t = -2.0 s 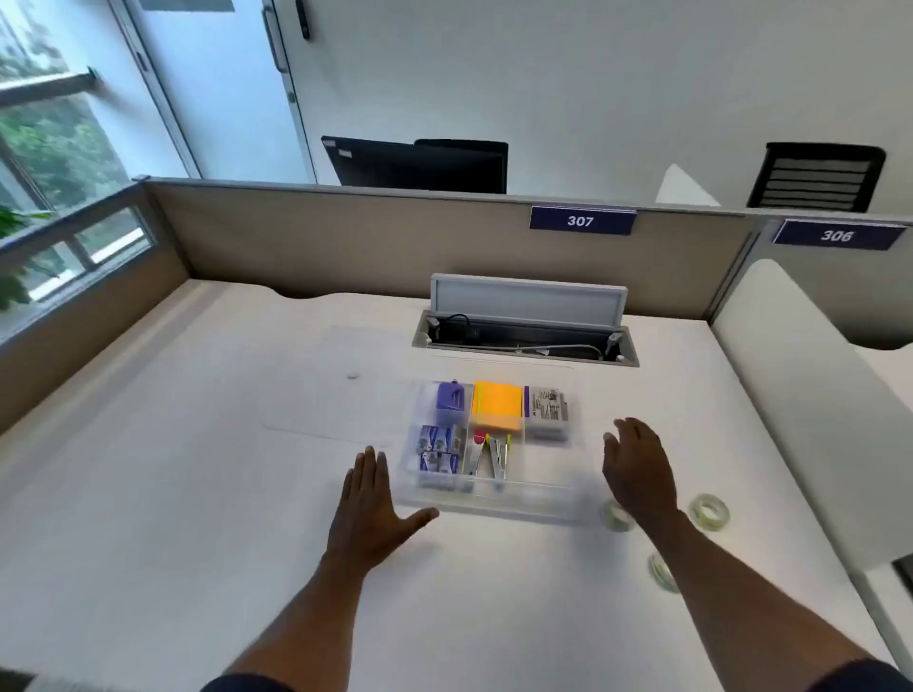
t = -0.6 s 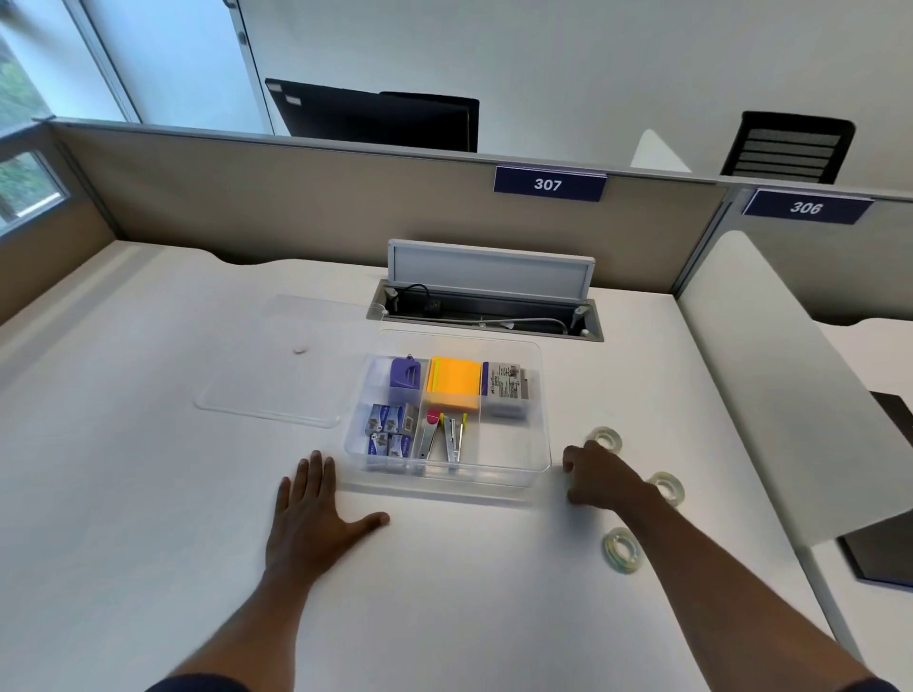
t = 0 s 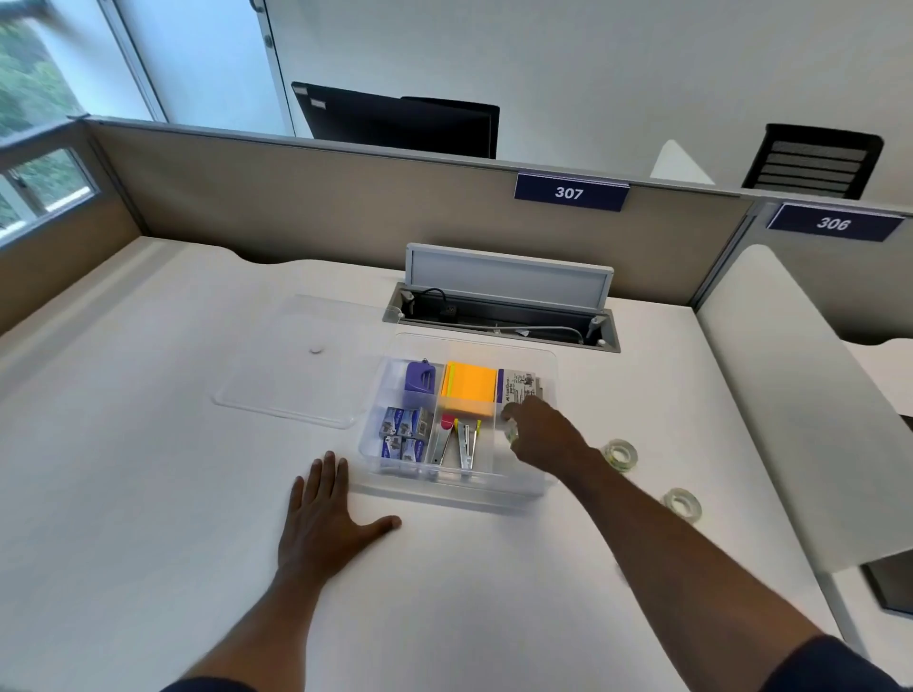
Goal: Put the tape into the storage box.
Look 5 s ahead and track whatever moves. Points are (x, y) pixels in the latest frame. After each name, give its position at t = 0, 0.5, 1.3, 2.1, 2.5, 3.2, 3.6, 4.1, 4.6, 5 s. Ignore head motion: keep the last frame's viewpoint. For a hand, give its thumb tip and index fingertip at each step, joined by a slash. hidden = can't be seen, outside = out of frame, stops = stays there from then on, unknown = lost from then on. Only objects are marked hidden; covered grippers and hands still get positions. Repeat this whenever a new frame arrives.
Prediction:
small clear tape roll: (619, 455) (619, 455) hidden (516, 441) (514, 469) stops
small clear tape roll: (682, 505) (682, 505) (682, 505) (682, 505) (682, 505) (610, 440) (572, 406) (528, 424) (529, 439) (529, 439)
right hand: (517, 435)/(504, 416) (520, 422)/(511, 412) (610, 455)/(600, 442) (519, 455)/(504, 436) (528, 430)/(515, 429) (647, 494)/(664, 490) (570, 413)/(570, 394) (532, 436)/(524, 407) (593, 443)/(594, 422) (591, 490)/(599, 479)

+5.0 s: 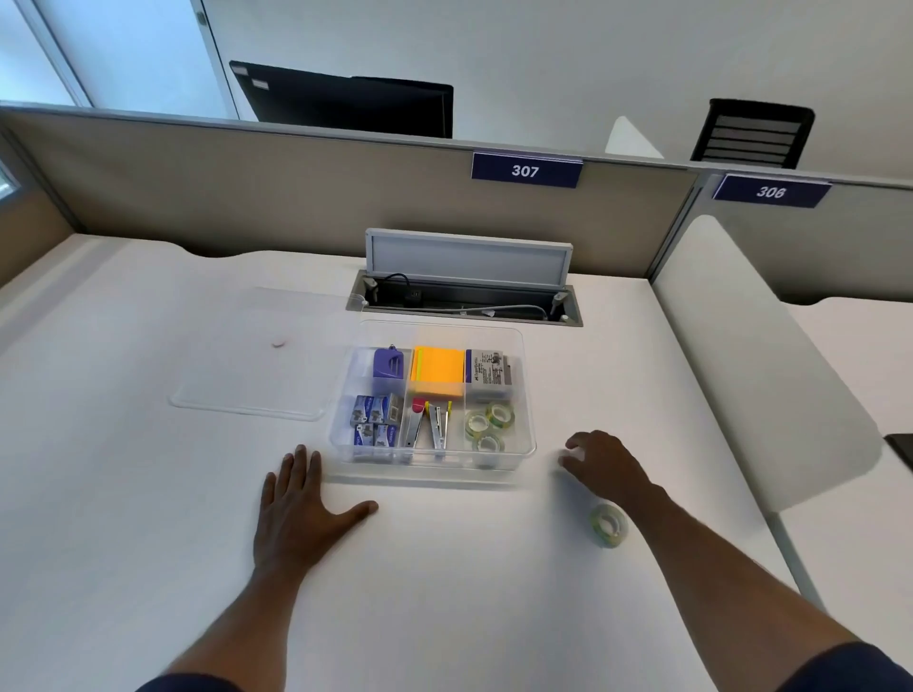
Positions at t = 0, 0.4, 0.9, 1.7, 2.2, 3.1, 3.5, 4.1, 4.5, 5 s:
clear tape roll: (609, 524) (607, 534) (556, 487) (479, 416) (485, 407) hidden hidden hidden hidden hidden
right hand: (561, 458)/(568, 447) (568, 523)/(570, 477) (576, 490)/(568, 470) (488, 433)/(491, 420) (500, 411)/(499, 403) (482, 417)/(474, 405) (482, 410)/(480, 403) (477, 422)/(471, 414) (486, 414)/(479, 409) (480, 433)/(484, 431)

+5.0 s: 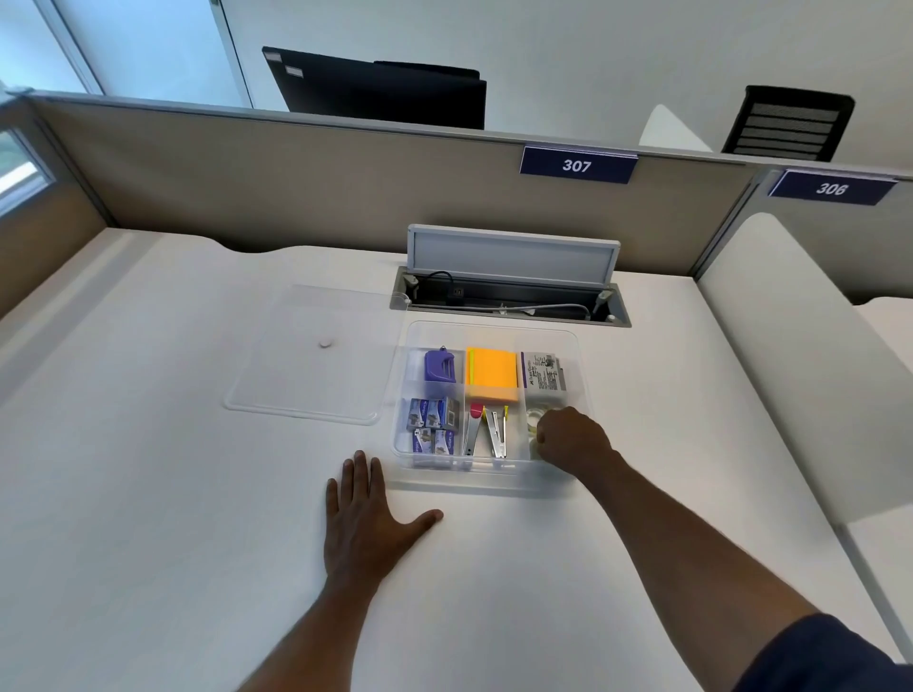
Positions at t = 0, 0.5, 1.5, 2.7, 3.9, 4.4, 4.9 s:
clear tape roll: hidden (556, 426) hidden hidden hidden hidden (540, 447)
right hand: (544, 441)/(546, 438) (571, 417)/(567, 415) (545, 420)/(545, 413) (536, 421)/(549, 409) (527, 417)/(548, 398) (556, 417)/(560, 409) (548, 449)/(556, 430)

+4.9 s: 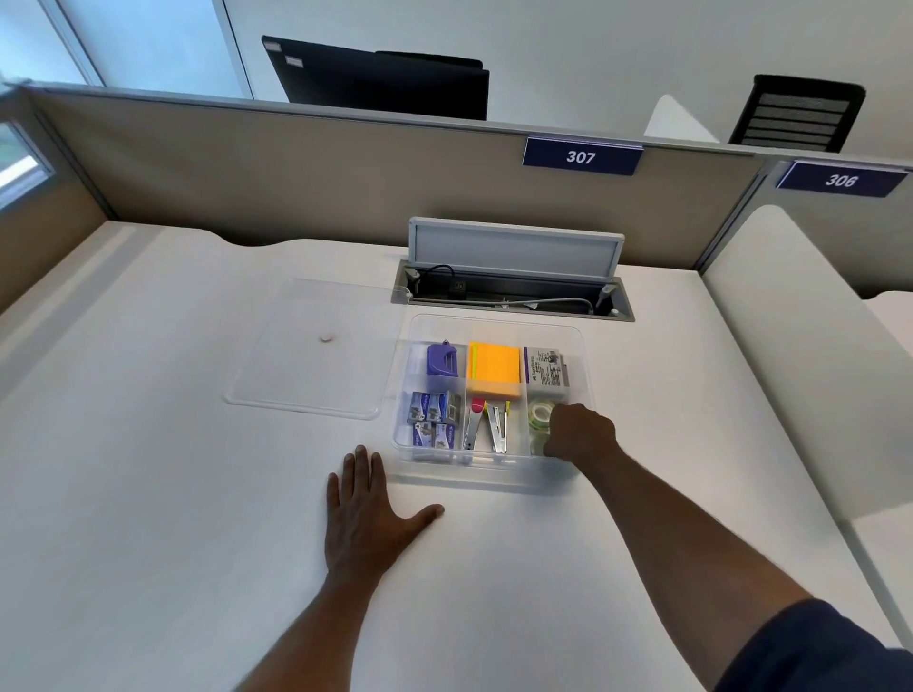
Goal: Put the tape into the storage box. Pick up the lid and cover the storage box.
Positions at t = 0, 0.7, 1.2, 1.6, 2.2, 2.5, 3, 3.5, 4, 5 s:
clear plastic box lid: (317, 347) (317, 347) (317, 347) (317, 347) (317, 347) (317, 347) (317, 347) (317, 347) (312, 340) (326, 322)
left hand: (438, 503)/(370, 451) (438, 504)/(371, 452) (438, 503)/(370, 451) (437, 503)/(371, 452) (436, 503)/(371, 452) (437, 502)/(370, 451) (384, 431)/(343, 412) (309, 389)/(275, 380) (267, 382)/(238, 389) (294, 362)/(285, 359)
right hand: (549, 444)/(558, 425) (528, 427)/(554, 423) (544, 431)/(555, 426) (542, 436)/(559, 425) (547, 441)/(562, 430) (552, 432)/(560, 426) (476, 347)/(490, 348) (361, 354)/(373, 363) (345, 379)/(353, 381) (391, 330)/(382, 329)

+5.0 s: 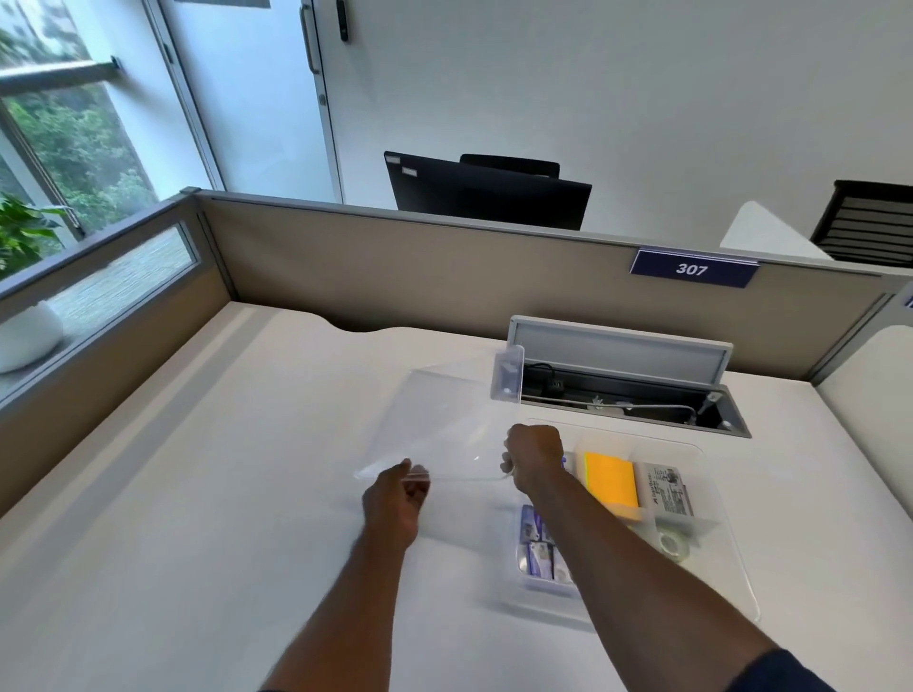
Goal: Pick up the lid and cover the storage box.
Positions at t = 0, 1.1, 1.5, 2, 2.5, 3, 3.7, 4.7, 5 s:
clear plastic box lid: (442, 425) (590, 338) (613, 430) (624, 487) (618, 517) (618, 514) (620, 512) (613, 514) (613, 512)
left hand: (414, 469)/(407, 465) (502, 395)/(510, 377) (515, 415)/(507, 391) (521, 467)/(524, 473) (516, 508)/(526, 500) (521, 496)/(514, 470) (524, 469)/(529, 497) (522, 431)/(518, 447) (520, 431)/(517, 447)
right hand: (512, 441)/(505, 441) (773, 353)/(679, 370) (714, 436)/(694, 435) (725, 490)/(713, 497) (741, 532)/(732, 540) (733, 522)/(721, 535) (733, 522)/(734, 539) (708, 470)/(698, 492) (701, 469)/(698, 490)

